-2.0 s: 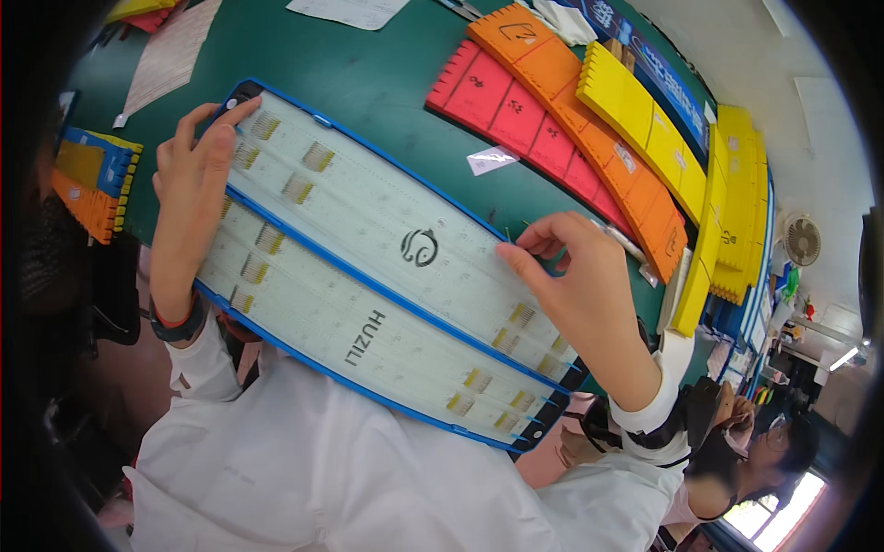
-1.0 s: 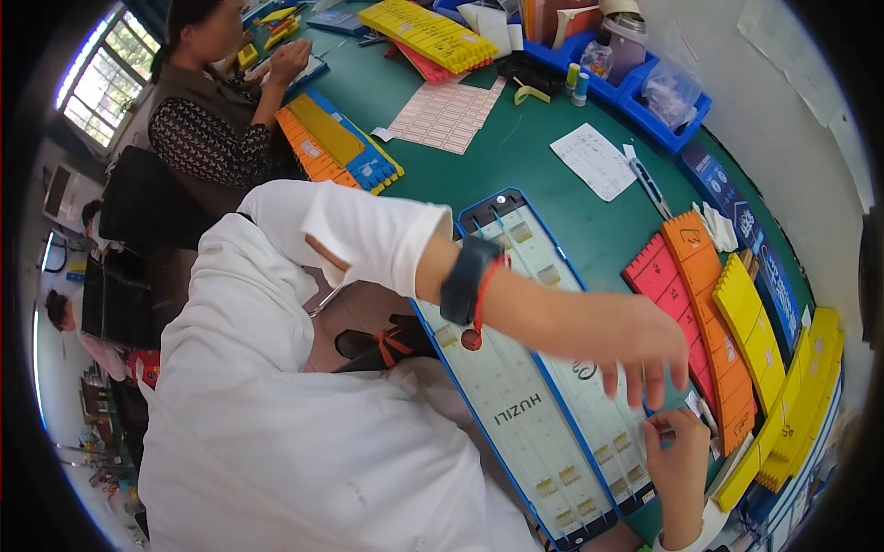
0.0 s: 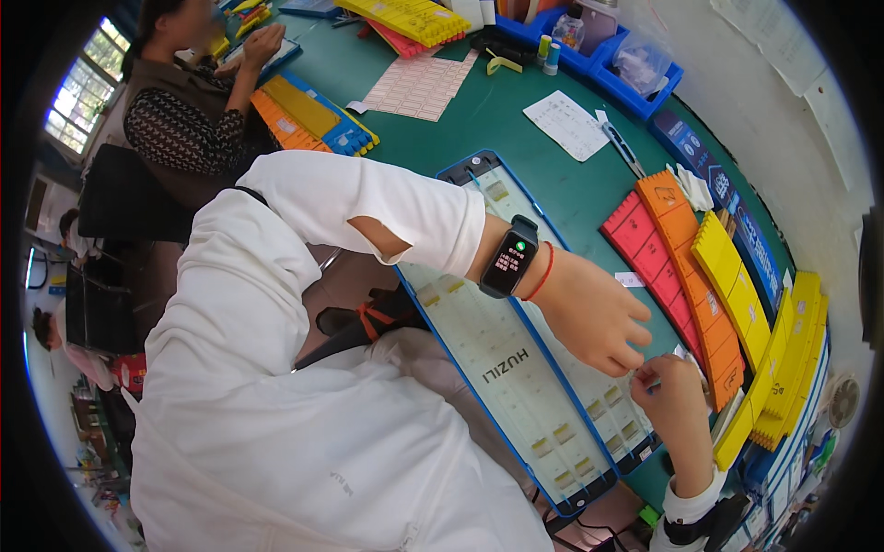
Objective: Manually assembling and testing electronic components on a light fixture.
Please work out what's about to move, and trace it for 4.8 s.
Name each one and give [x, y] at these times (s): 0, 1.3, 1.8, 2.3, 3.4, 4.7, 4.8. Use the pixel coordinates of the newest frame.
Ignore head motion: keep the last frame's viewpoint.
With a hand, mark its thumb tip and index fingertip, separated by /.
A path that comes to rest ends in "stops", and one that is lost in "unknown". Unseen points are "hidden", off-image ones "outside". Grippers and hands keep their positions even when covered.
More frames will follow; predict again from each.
black-handled cutting pliers: hidden [674, 407] [662, 395] [659, 404] [657, 400] [701, 428] [701, 428]
left hand: [607, 351]/[614, 355] [572, 440]/[605, 364] unknown
right hand: [637, 384]/[643, 379] [696, 422]/[716, 415] [704, 405]/[690, 412] [703, 414]/[690, 423] [698, 407]/[688, 416] [661, 429]/[671, 412] [654, 429]/[664, 413]

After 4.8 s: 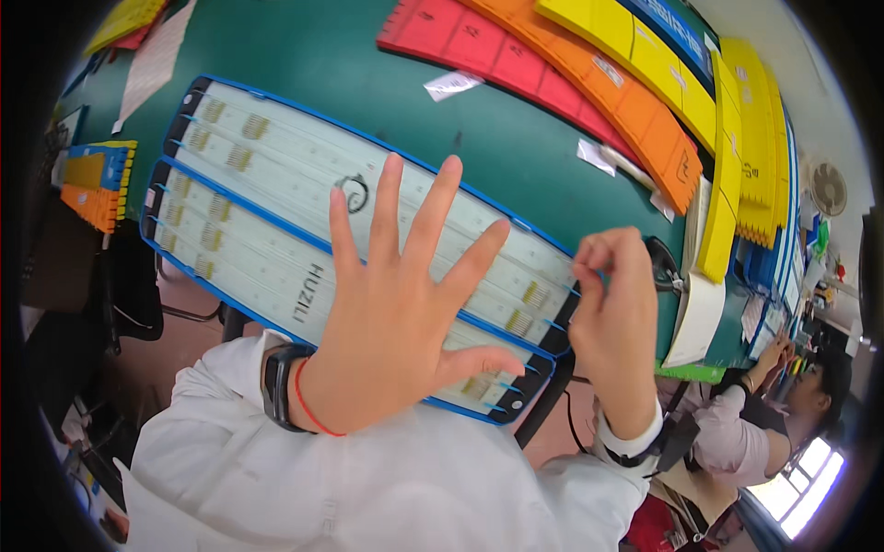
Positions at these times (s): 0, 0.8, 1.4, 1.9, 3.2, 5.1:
black-handled cutting pliers: [663, 266] [673, 306] [624, 294] [620, 288] [612, 301] [613, 302]
left hand: [518, 372]/[504, 235] [507, 358]/[530, 266] [510, 344]/[526, 256] [515, 341]/[525, 256] unknown
right hand: [597, 281]/[598, 259] [711, 334]/[720, 286] [705, 288]/[679, 283] [698, 286]/[673, 275] [702, 285]/[673, 290] [692, 281]/[673, 280]

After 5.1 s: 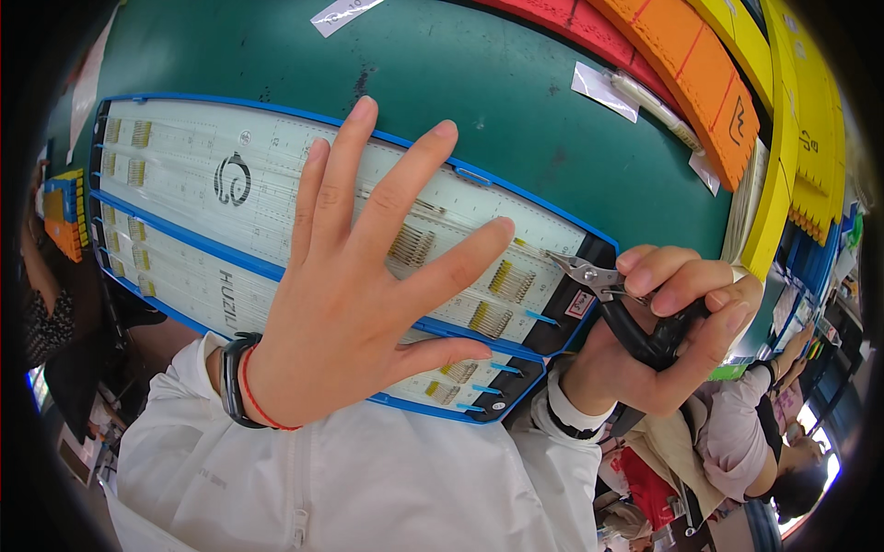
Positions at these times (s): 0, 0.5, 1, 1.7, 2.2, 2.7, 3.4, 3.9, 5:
black-handled cutting pliers: [624, 301] [625, 304] [725, 294] [692, 253] stops
right hand: [743, 316]/[715, 302] [742, 324]/[715, 309] [708, 265]/[746, 250] [712, 384]/[730, 385] [651, 368]/[671, 366] [668, 355]/[676, 353] [656, 363]/[666, 367] [662, 361]/[667, 368] [763, 139]/[763, 103]

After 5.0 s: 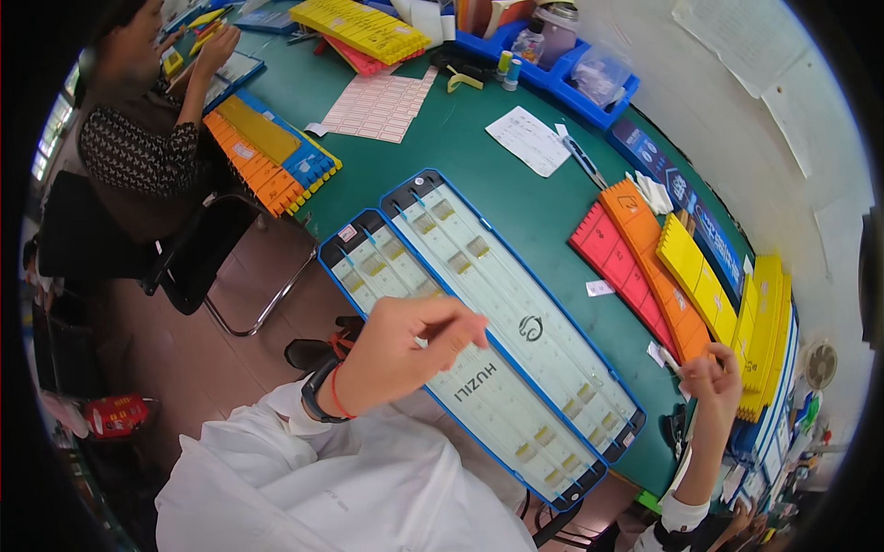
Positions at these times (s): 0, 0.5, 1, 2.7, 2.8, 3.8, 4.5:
small fishing hook with line: hidden hidden hidden hidden hidden [605, 325] [624, 348]
left hand: [480, 328]/[474, 350] [526, 400]/[519, 401] [418, 212]/[407, 184] [434, 237]/[428, 200] [434, 235]/[428, 200] [426, 224]/[425, 196] [541, 380]/[544, 289]
right hand: [707, 361]/[712, 349] [547, 410]/[549, 374] [520, 229]/[522, 237] [579, 296]/[585, 276] [597, 301]/[603, 282] [623, 327]/[628, 324] [623, 396]/[629, 373]

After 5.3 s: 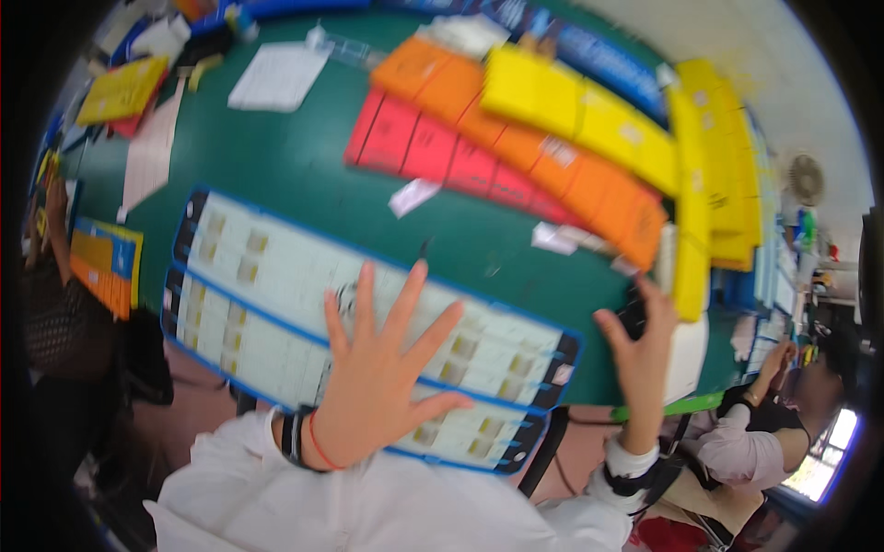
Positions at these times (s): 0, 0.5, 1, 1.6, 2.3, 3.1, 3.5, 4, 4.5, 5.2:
black-handled cutting pliers: [634, 312] [621, 325] [635, 318] [640, 313] [650, 320] [655, 320] [655, 320] [656, 318] hidden hidden
right hand: [601, 319]/[638, 283] [603, 303]/[612, 287] [617, 295]/[632, 280] [619, 290]/[633, 276] [629, 286]/[636, 281] [642, 289]/[645, 281] [641, 292]/[645, 284] [644, 289]/[643, 284] [652, 292]/[647, 291] [652, 288]/[646, 285]

